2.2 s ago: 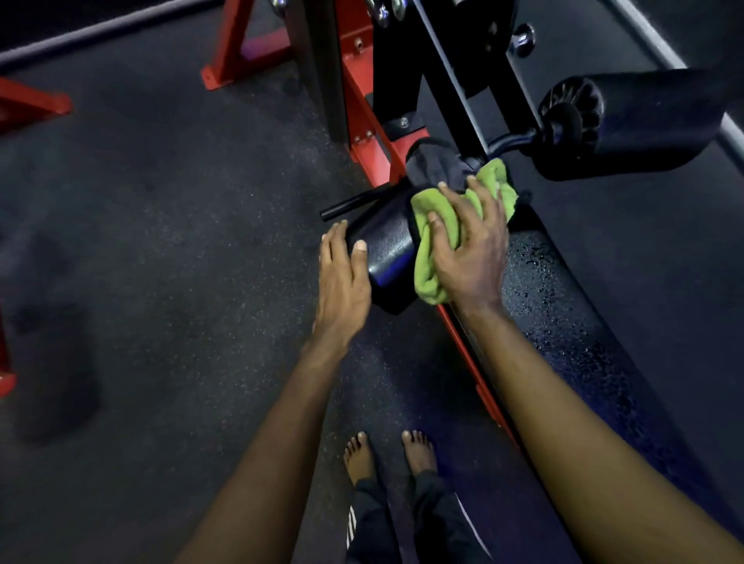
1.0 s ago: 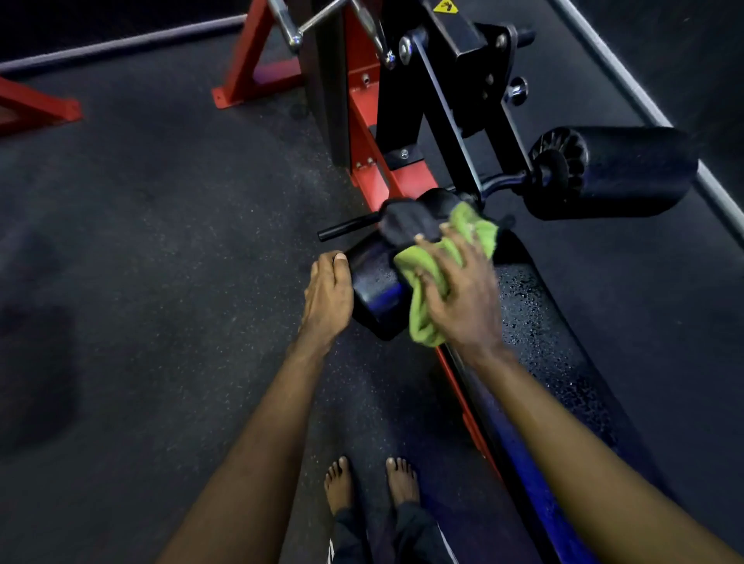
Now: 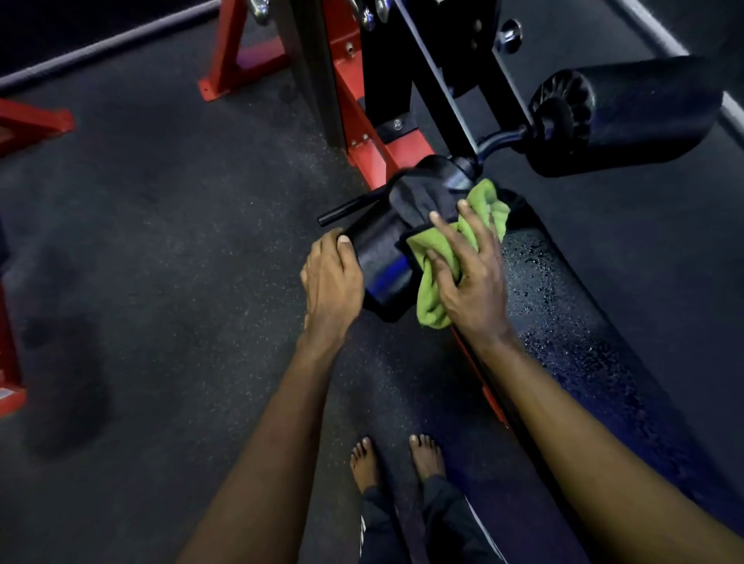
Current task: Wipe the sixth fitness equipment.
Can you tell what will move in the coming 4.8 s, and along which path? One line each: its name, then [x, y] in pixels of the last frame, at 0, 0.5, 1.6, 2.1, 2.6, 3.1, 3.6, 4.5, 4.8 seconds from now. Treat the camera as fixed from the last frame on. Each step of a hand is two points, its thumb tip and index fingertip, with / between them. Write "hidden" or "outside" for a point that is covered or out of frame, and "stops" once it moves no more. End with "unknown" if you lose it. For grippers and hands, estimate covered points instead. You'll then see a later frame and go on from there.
green and grey cleaning cloth: [451, 242] [458, 228] [450, 257] [444, 269] [444, 281] [470, 227] [468, 217] [463, 238] [520, 203]
black cylindrical roller pad: [401, 241] [403, 241] [403, 231] [407, 230] [418, 223] [398, 228] [393, 225] [381, 236] [391, 240]
left hand: [340, 239]/[343, 234] [365, 238]/[352, 227] [344, 219]/[341, 229] [339, 220]/[339, 236] [382, 220]/[357, 219] [356, 198]/[345, 205] [364, 193]/[360, 215] [363, 185]/[361, 230] [410, 161]/[403, 147]
right hand: [435, 242]/[443, 208] [435, 229]/[447, 197] [432, 262]/[464, 238] [443, 258]/[470, 246] [459, 256]/[452, 251] [460, 221]/[491, 192] [453, 217]/[480, 181] [462, 227]/[488, 202] [531, 184]/[557, 158]

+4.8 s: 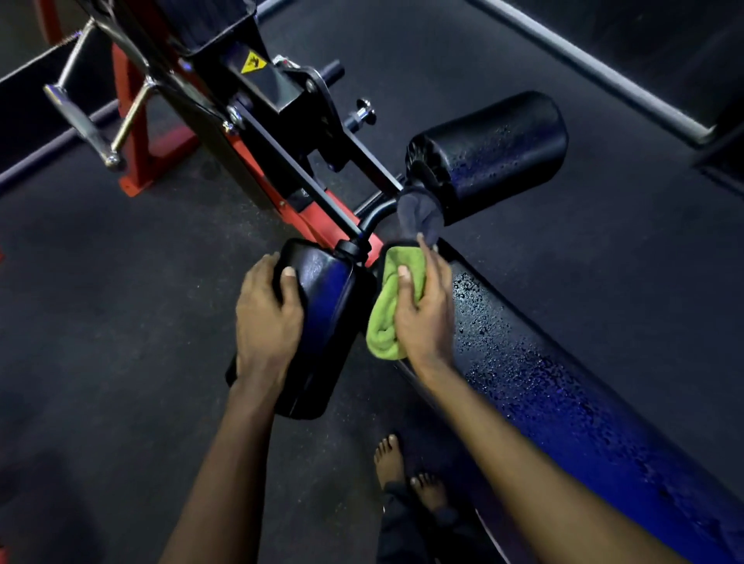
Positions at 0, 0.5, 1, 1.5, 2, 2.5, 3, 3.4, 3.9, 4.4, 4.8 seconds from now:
green and grey cleaning cloth: [403, 279] [503, 177] [518, 145] [519, 138] [521, 134] [527, 137] [535, 141] [544, 145] [534, 151] [517, 161] [545, 155]
black cylindrical roller pad: [308, 328] [290, 330] stops
black cylindrical roller pad: [488, 154] [480, 160] [472, 170] [473, 174] [474, 176] [478, 173] [478, 172] [484, 171] [483, 174] [488, 181] [489, 172]
left hand: [287, 271]/[281, 254] [414, 198]/[401, 170] [445, 164]/[417, 136] [440, 164]/[416, 142] [421, 170]/[412, 142] [423, 166]/[411, 140] [426, 163]/[412, 138] [446, 152]/[436, 140] [459, 141]/[442, 141] [432, 137]/[426, 158] [463, 136]/[443, 141]
right hand: [406, 262]/[424, 229] [495, 178]/[507, 142] [497, 138]/[506, 115] [502, 123]/[507, 107] [481, 117]/[492, 110] [504, 113]/[513, 109] [510, 132]/[525, 119] [532, 131]/[546, 120] [517, 142]/[531, 125] [491, 161]/[503, 136] [531, 146]/[546, 131]

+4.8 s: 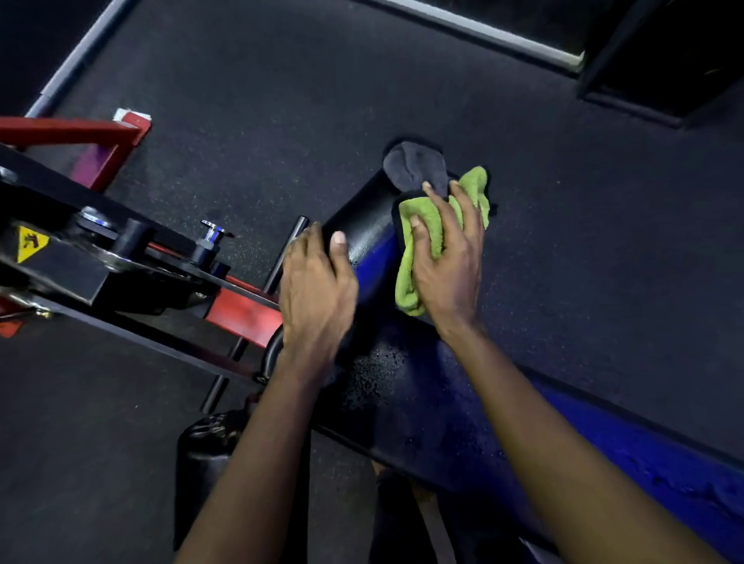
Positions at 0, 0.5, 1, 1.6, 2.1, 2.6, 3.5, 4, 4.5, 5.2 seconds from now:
green and grey cleaning cloth: [435, 221] [423, 227] [435, 213] [439, 220] [431, 244] [440, 236] [407, 254] [415, 234] [423, 232] [445, 219]
left hand: [336, 235]/[319, 231] [318, 223]/[325, 240] [312, 226]/[322, 247] [307, 226]/[311, 241] [314, 222]/[313, 231] [345, 236]/[315, 231] [317, 216]/[311, 239] [308, 216]/[303, 239] [325, 225]/[321, 232] [340, 234]/[324, 231]
right hand: [415, 220]/[427, 192] [397, 224]/[405, 195] [409, 204]/[417, 179] [422, 216]/[434, 187] [412, 245]/[424, 213] [414, 239]/[426, 207] [384, 267]/[391, 225] [393, 240]/[398, 205] [400, 232]/[409, 197] [429, 213]/[444, 179]

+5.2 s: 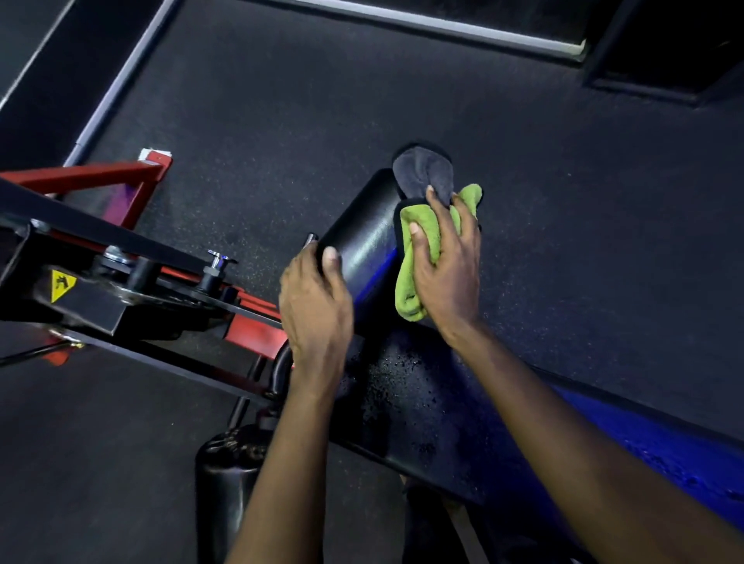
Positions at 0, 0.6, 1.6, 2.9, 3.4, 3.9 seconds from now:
green and grey cleaning cloth: [432, 228] [426, 233] [422, 279] [475, 410] [430, 367] [393, 361]
left hand: [331, 252]/[319, 249] [325, 254]/[316, 251] [301, 240]/[313, 258] [394, 458]/[366, 433] [379, 457]/[346, 440] [385, 459]/[346, 444]
right hand: [416, 224]/[429, 190] [408, 228]/[420, 194] [424, 258]/[437, 244] [447, 437]/[449, 385] [392, 387]/[389, 348] [360, 384]/[350, 350]

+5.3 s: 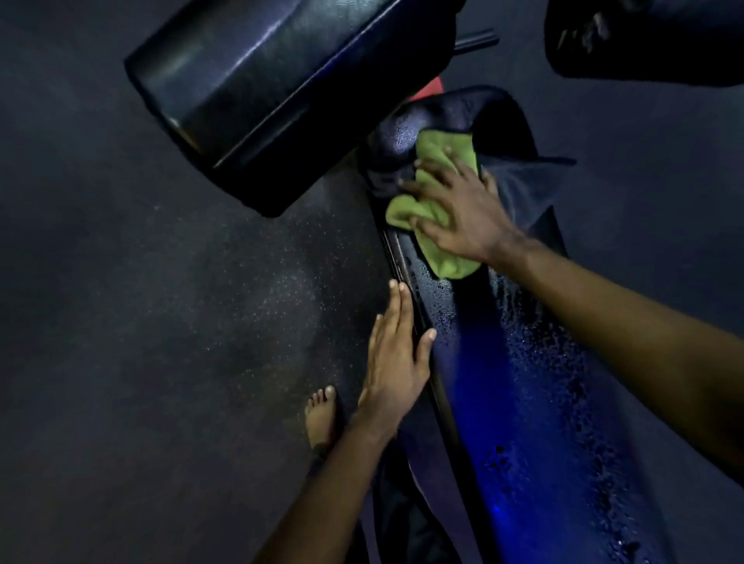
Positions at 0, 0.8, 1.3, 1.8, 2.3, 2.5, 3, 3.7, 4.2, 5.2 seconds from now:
green and grey cleaning cloth: [456, 200] [460, 257] [445, 164] [446, 161] [469, 159] [463, 147] [518, 198] [533, 209] [559, 276] [558, 272]
left hand: [431, 326]/[401, 286] [433, 343]/[402, 298] [421, 332]/[398, 291] [406, 274]/[389, 239] [406, 240]/[394, 200] [407, 240]/[393, 199] [446, 201]/[433, 160] [446, 207]/[433, 164] [459, 219]/[432, 165] [457, 217]/[446, 164]
right hand: [414, 217]/[406, 181] [419, 280]/[401, 247] [403, 164]/[402, 130] [398, 170]/[389, 132] [412, 154]/[413, 119] [420, 145]/[412, 120] [486, 168]/[500, 143] [501, 166]/[515, 145] [527, 240]/[556, 217] [527, 234]/[555, 213]

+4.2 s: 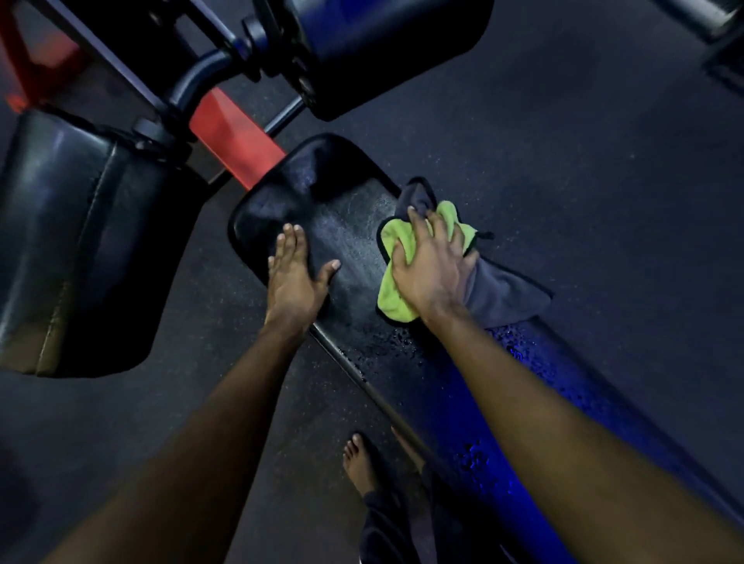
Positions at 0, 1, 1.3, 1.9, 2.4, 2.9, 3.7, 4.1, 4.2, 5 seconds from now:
green and grey cleaning cloth: [448, 262] [443, 259] [488, 307] [513, 326] [470, 330] [451, 369] [330, 335] [391, 410] [420, 427] [404, 414]
left hand: [334, 260]/[292, 228] [333, 259]/[300, 222] [384, 242]/[377, 206] [378, 244]/[375, 210] [377, 243]/[376, 210] [358, 245]/[374, 213] [357, 234]/[377, 210] [358, 241]/[377, 213] [360, 245]/[377, 215] [412, 283]/[441, 268]
right hand: [400, 247]/[419, 213] [393, 244]/[414, 211] [442, 280]/[471, 250] [470, 300]/[498, 272] [425, 305]/[451, 275] [408, 319]/[447, 305] [294, 309]/[330, 291] [380, 389]/[421, 378] [409, 398]/[452, 397] [383, 388]/[425, 386]

